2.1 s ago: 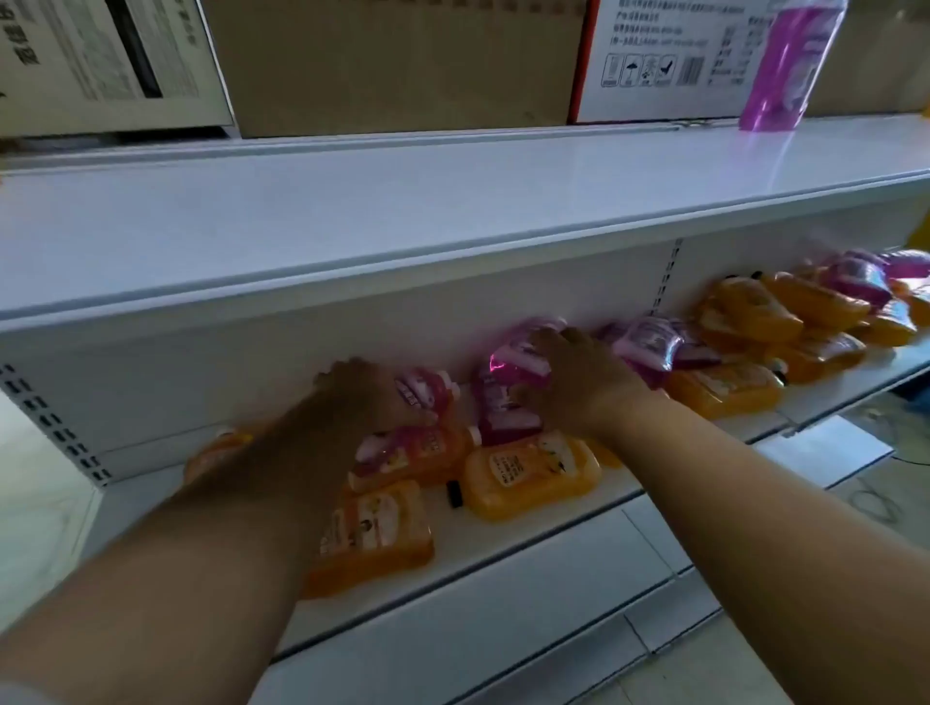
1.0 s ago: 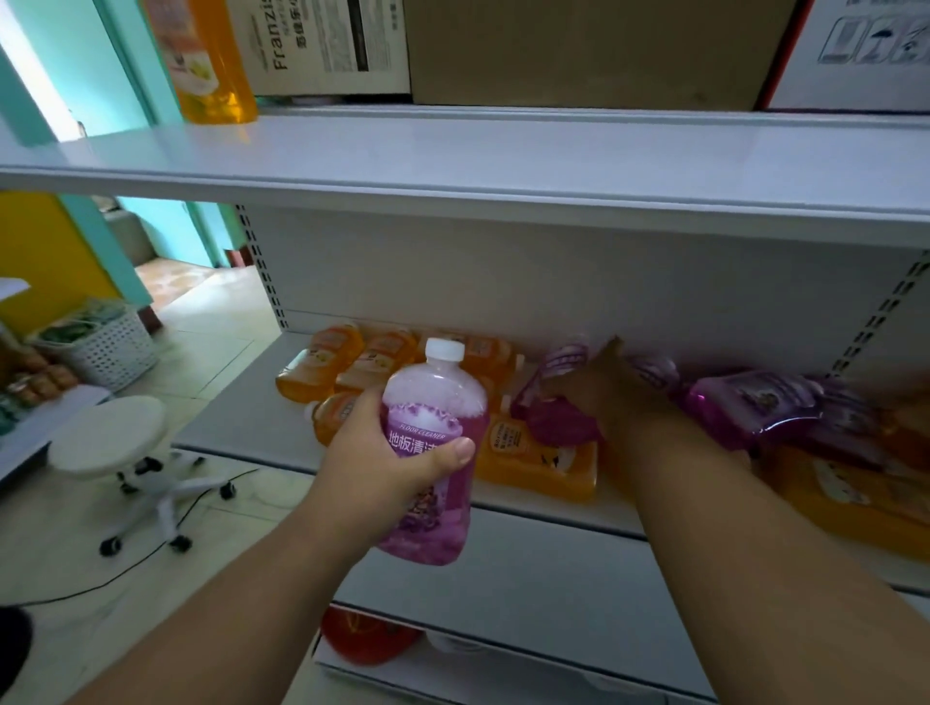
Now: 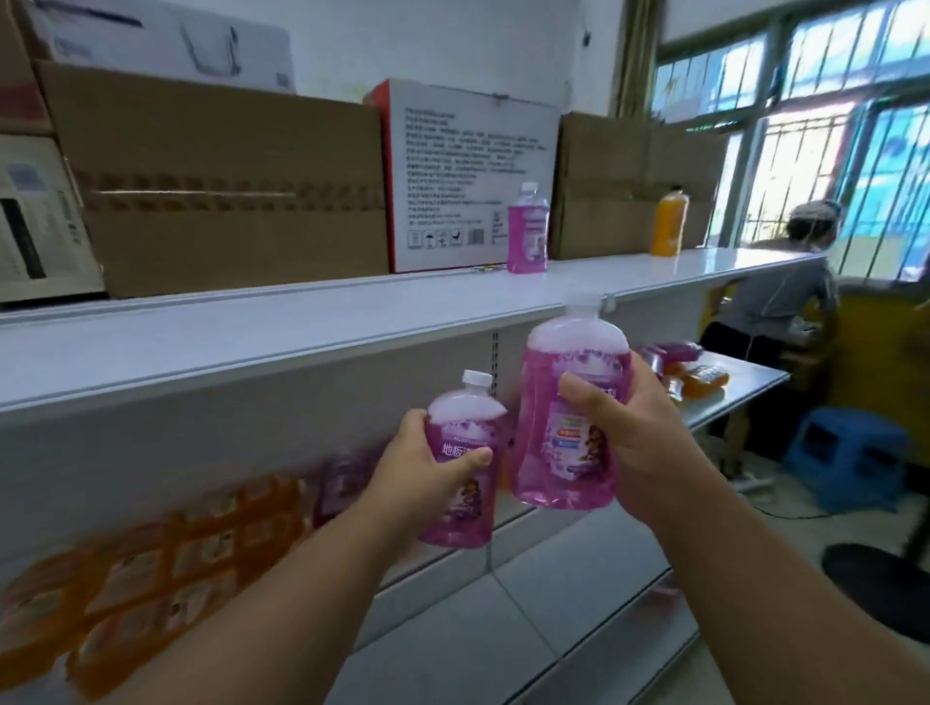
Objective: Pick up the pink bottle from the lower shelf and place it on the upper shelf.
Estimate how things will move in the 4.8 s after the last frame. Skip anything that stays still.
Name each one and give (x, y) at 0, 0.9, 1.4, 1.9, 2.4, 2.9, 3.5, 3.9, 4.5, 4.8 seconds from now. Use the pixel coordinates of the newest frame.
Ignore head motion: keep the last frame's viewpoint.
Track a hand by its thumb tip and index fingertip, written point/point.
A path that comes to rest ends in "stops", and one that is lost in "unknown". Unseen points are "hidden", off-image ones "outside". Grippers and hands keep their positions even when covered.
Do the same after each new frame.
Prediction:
pink bottle with white cap: (465, 462) (624, 221) (585, 236) (573, 236) (552, 235) stops
pink bottle with white cap: (571, 407) (736, 192) (665, 213) (640, 230) (621, 232) (612, 232) (587, 229) stops
left hand: (489, 454)/(449, 431) (661, 209)/(629, 194) (617, 227)/(595, 212) (600, 230)/(600, 189) (580, 228)/(575, 188) (589, 222)/(583, 181) (615, 267)/(596, 269) (618, 263)/(597, 266) (738, 292)/(718, 292) (697, 379)/(685, 383)
right hand: (556, 387)/(567, 351) (749, 167)/(762, 137) (667, 203)/(677, 173) (639, 221)/(649, 190) (623, 223)/(625, 194) (614, 233)/(616, 194) (590, 231)/(597, 201) (615, 215)/(622, 179) (738, 243)/(737, 208) (743, 321)/(734, 288)

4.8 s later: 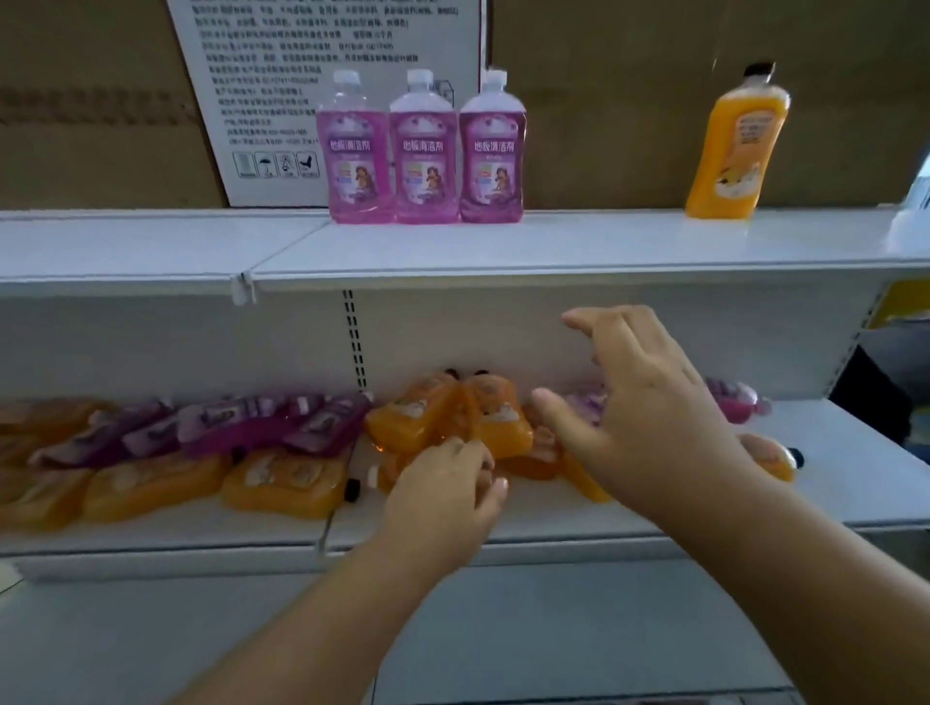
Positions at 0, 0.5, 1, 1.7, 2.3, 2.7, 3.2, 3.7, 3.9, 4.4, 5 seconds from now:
orange bottle with black cap: (494, 411) (498, 411) (414, 450) (262, 484) (387, 487) (747, 433) outside (869, 162) (853, 165) (860, 161) (794, 160)
orange bottle with black cap: (411, 411) (411, 411) (411, 411) (403, 413) (560, 472) outside outside outside outside outside outside
left hand: (507, 474)/(493, 472) (518, 410)/(462, 393) (440, 462)/(418, 435) (252, 471)/(267, 457) (393, 482)/(390, 460) (843, 445)/(738, 394) outside outside/(860, 139) (903, 165)/(830, 111) (894, 176)/(922, 67) (826, 170)/(836, 80)
right hand: (536, 395)/(558, 312) (544, 403)/(567, 350) (489, 406)/(495, 386) (384, 398)/(413, 395) (578, 476)/(523, 459) outside outside outside outside outside outside

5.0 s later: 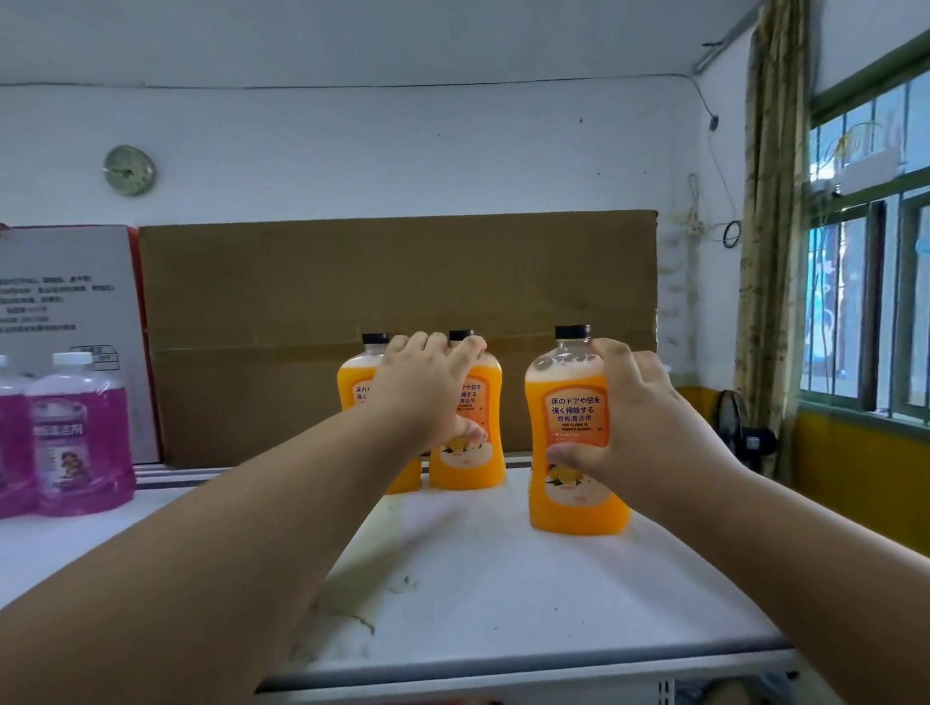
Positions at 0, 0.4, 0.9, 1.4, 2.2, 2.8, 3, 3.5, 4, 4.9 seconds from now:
orange bottle with black cap: (575, 433) (568, 431) (543, 414) (529, 410) (537, 411) stops
left hand: (490, 429)/(475, 337) (474, 421)/(466, 338) (493, 460)/(473, 398) (496, 547)/(470, 535) outside outside outside/(429, 667) outside outside outside
right hand: (541, 447)/(587, 336) (539, 452)/(577, 335) (526, 438)/(552, 338) (515, 429)/(544, 333) (267, 654)/(355, 491) outside outside outside outside outside

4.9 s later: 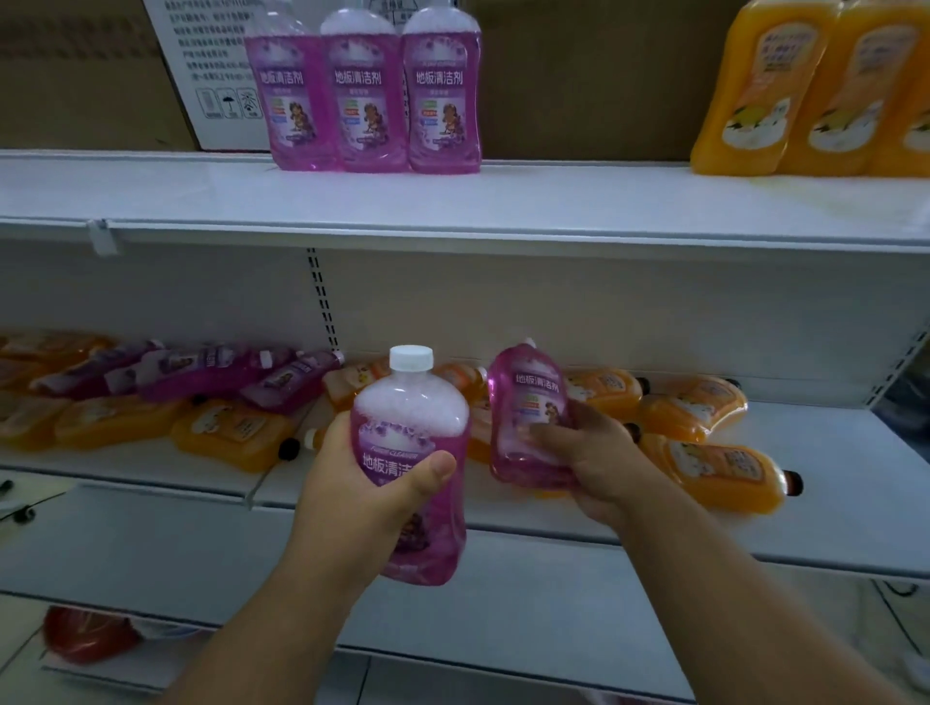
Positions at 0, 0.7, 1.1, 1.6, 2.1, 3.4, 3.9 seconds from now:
pink bottle with white cap: (411, 468) (509, 361) (518, 96) (534, 117) (534, 111) (526, 113) (526, 113)
pink bottle with white cap: (526, 414) outside outside (688, 44) (648, 91) (605, 101) (608, 118)
left hand: (451, 471)/(398, 403) (663, 359)/(501, 296) (631, 15)/outside (571, 83)/(523, 45) (551, 102)/outside (557, 182)/(541, 163) (559, 177)/(539, 170)
right hand: (511, 437)/(518, 402) outside unknown

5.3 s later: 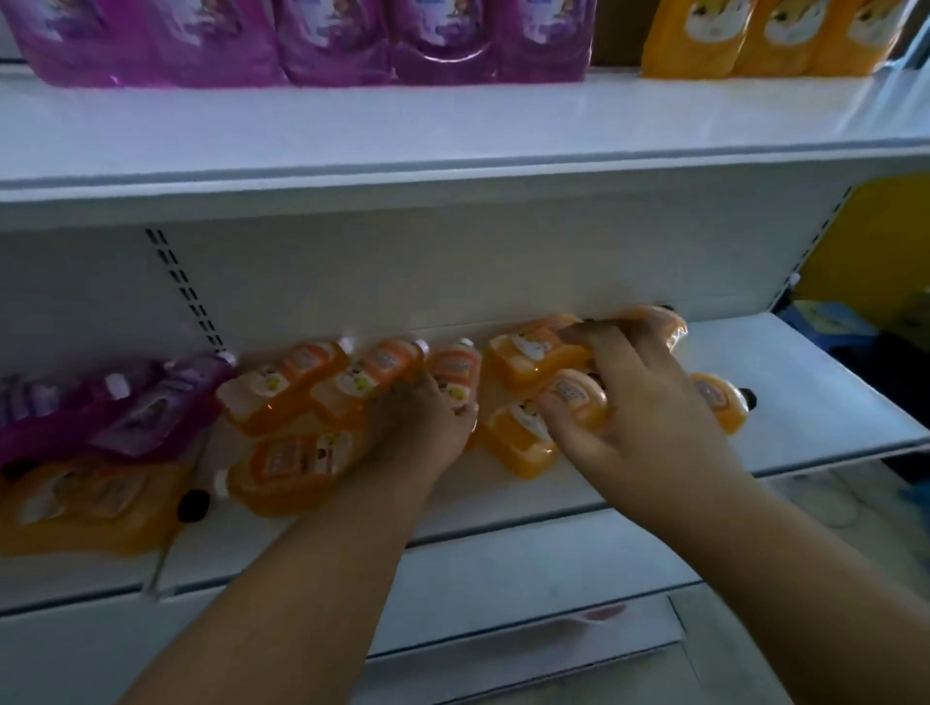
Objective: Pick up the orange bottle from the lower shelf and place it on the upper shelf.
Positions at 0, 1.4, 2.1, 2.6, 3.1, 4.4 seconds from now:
orange bottle with white cap: (453, 381) (30, 612) (279, 517) outside hidden outside
orange bottle with white cap: (291, 468) (236, 528) hidden hidden hidden hidden
left hand: (475, 400)/(418, 376) outside/(61, 568) (308, 613)/(247, 502) unknown
right hand: (542, 408)/(559, 334) (247, 535)/(294, 476) unknown

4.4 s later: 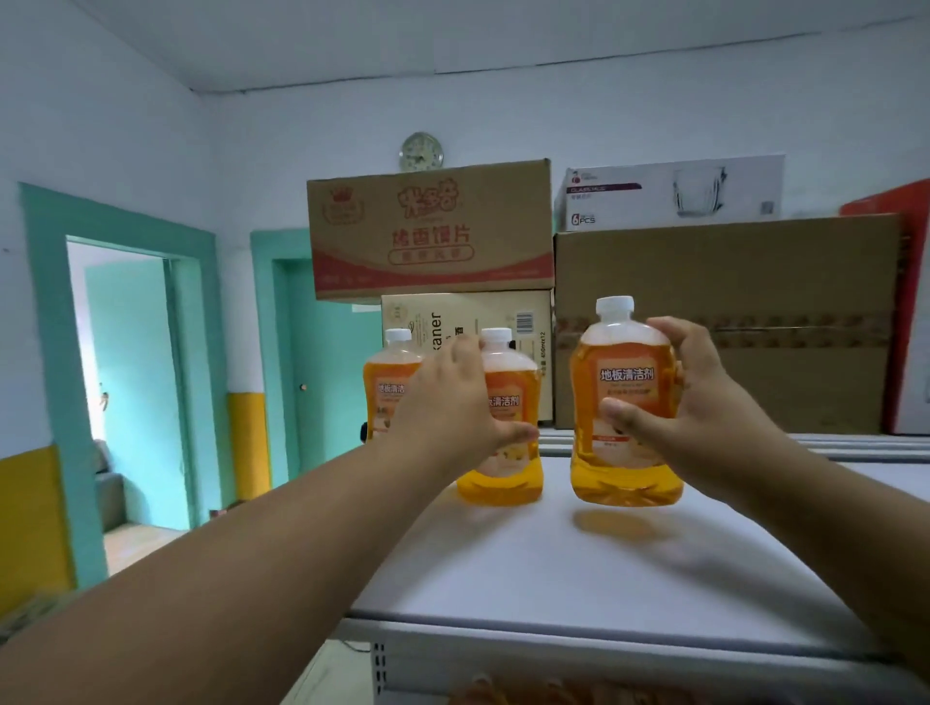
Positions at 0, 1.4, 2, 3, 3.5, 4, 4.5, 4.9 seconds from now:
orange bottle with white cap: (498, 422) (483, 406) (472, 413) stops
orange bottle with white cap: (625, 407) (589, 426) (547, 406) (549, 422) stops
left hand: (539, 426)/(477, 334) (512, 421)/(489, 360) (536, 515)/(508, 496) outside outside outside outside outside
right hand: (601, 409)/(637, 320) (567, 466)/(591, 348) (530, 435)/(553, 340) outside/(778, 580) outside outside outside outside

